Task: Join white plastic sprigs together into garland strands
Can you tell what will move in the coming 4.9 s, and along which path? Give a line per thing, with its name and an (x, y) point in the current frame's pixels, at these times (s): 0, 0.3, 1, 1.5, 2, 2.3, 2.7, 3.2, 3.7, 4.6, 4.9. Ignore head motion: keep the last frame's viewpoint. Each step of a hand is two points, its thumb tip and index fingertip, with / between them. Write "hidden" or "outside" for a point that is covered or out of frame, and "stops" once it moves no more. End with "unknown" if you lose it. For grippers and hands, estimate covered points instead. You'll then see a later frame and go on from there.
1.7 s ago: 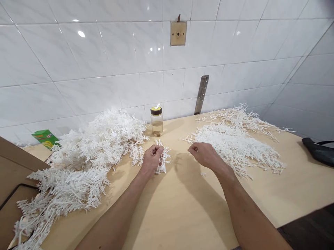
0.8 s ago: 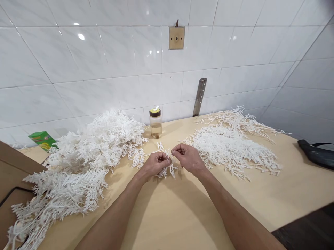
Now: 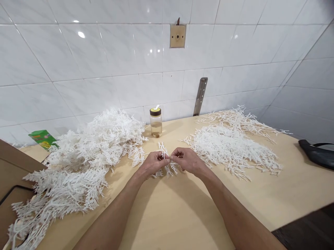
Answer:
small bunch of white plastic sprigs: (166, 161) (165, 162) (164, 163) (164, 162) (166, 163) (165, 163) (164, 162) (158, 159) (162, 160) stops
left hand: (173, 160)/(169, 161) (173, 162)/(169, 164) (170, 164)/(168, 168) (171, 161)/(169, 165) (172, 161)/(169, 166) (172, 159)/(168, 163) (171, 156)/(167, 161) unknown
right hand: (170, 157)/(173, 160) (171, 158)/(172, 161) (179, 154)/(177, 158) (172, 158)/(171, 162) (192, 148)/(188, 149) (182, 149)/(180, 150) (172, 160)/(172, 164) (169, 159)/(168, 162) (179, 151)/(178, 152) (169, 161)/(171, 164) (170, 159)/(171, 162)

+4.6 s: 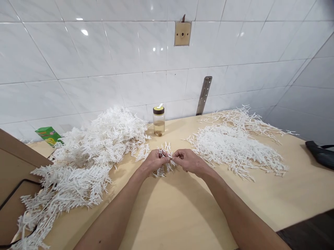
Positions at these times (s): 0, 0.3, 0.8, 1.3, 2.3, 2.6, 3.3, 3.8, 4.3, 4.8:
small bunch of white plastic sprigs: (165, 160) (166, 159) (163, 156) (166, 157) (164, 158) (165, 157) (166, 153) (165, 154) (164, 151) (165, 154)
left hand: (174, 159)/(169, 160) (173, 158)/(169, 161) (167, 157)/(167, 160) (170, 154)/(169, 159) (173, 155)/(165, 159) (172, 156)/(167, 160) (168, 159)/(168, 163) (166, 154)/(165, 160) (163, 151)/(162, 157) (168, 152)/(165, 159)
right hand: (172, 159)/(174, 162) (173, 157)/(174, 160) (173, 156)/(173, 159) (178, 153)/(177, 157) (173, 153)/(172, 157) (172, 155)/(172, 160) (175, 158)/(172, 161) (172, 156)/(170, 160) (184, 152)/(182, 154) (173, 154)/(170, 157)

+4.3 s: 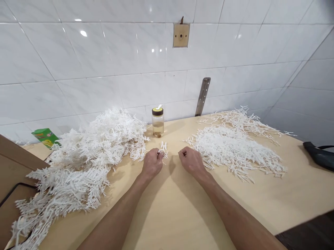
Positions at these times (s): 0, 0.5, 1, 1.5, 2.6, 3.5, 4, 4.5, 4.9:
left hand: (162, 153)/(161, 159) (167, 153)/(164, 160) (167, 157)/(165, 162) (166, 152)/(163, 159) (160, 144)/(163, 151) (169, 153)/(166, 153) (168, 152)/(166, 154) (172, 155)/(167, 162) (164, 148)/(162, 155)
right hand: (183, 153)/(181, 155) (172, 155)/(169, 158) (172, 159)/(171, 162) (186, 151)/(184, 153) (185, 146)/(188, 150) (199, 142)/(197, 144) (170, 155)/(168, 158) (172, 153)/(174, 161) (182, 150)/(181, 152)

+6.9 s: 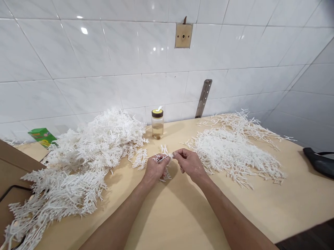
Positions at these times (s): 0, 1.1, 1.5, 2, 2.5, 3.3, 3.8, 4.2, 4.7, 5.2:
small bunch of white plastic sprigs: (164, 160) (163, 159) (164, 160) (164, 162) (166, 164) (164, 161) (162, 160) (163, 158) (161, 156) (156, 157)
left hand: (171, 156)/(168, 160) (169, 158)/(167, 161) (170, 159)/(167, 164) (170, 156)/(166, 163) (174, 160)/(169, 165) (170, 155)/(167, 161) (171, 156)/(168, 161) (169, 158)/(167, 163) (163, 157)/(164, 160) (163, 153)/(160, 159)
right hand: (174, 152)/(174, 158) (173, 157)/(173, 162) (177, 154)/(176, 157) (174, 156)/(171, 159) (189, 151)/(188, 152) (174, 158)/(172, 159) (173, 158)/(176, 164) (173, 157)/(174, 162) (168, 161)/(171, 166) (177, 154)/(179, 158)

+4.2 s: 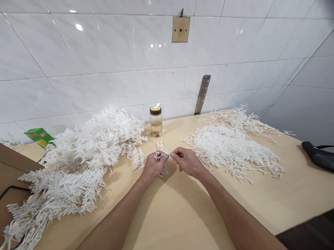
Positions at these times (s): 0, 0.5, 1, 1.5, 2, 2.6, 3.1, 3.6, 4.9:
small bunch of white plastic sprigs: (162, 156) (160, 153) (155, 154) (159, 154) stops
left hand: (168, 155)/(166, 160) (163, 155)/(163, 157) (162, 150)/(159, 157) (167, 152)/(164, 157) (170, 155)/(166, 162) (168, 153)/(165, 158) (170, 155)/(165, 161) (167, 153)/(161, 160) (166, 152)/(163, 157)
right hand: (172, 154)/(173, 159) (167, 158)/(170, 163) (176, 151)/(178, 155) (167, 154)/(169, 159) (171, 152)/(173, 157) (172, 153)/(169, 154) (173, 154)/(171, 156) (195, 146)/(194, 148) (173, 152)/(173, 153)

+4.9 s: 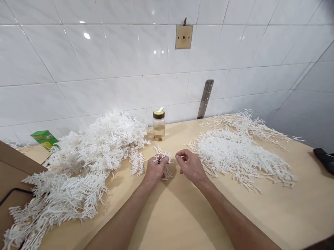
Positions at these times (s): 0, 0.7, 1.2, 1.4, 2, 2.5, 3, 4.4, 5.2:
small bunch of white plastic sprigs: (163, 159) (163, 158) (162, 158) (163, 157) (159, 159) (162, 158) (162, 158) (154, 156) (162, 157)
left hand: (170, 156)/(167, 161) (169, 157)/(167, 160) (168, 158)/(167, 163) (169, 159)/(169, 162) (165, 155)/(164, 160) (169, 159)/(169, 164) (168, 157)/(168, 162) (164, 153)/(161, 160) (159, 144)/(168, 148)
right hand: (177, 157)/(177, 158) (170, 160)/(170, 165) (171, 162)/(171, 166) (171, 162)/(171, 168) (189, 151)/(189, 153) (173, 159)/(171, 163) (176, 161)/(175, 164) (166, 169)/(165, 173) (163, 170)/(163, 169)

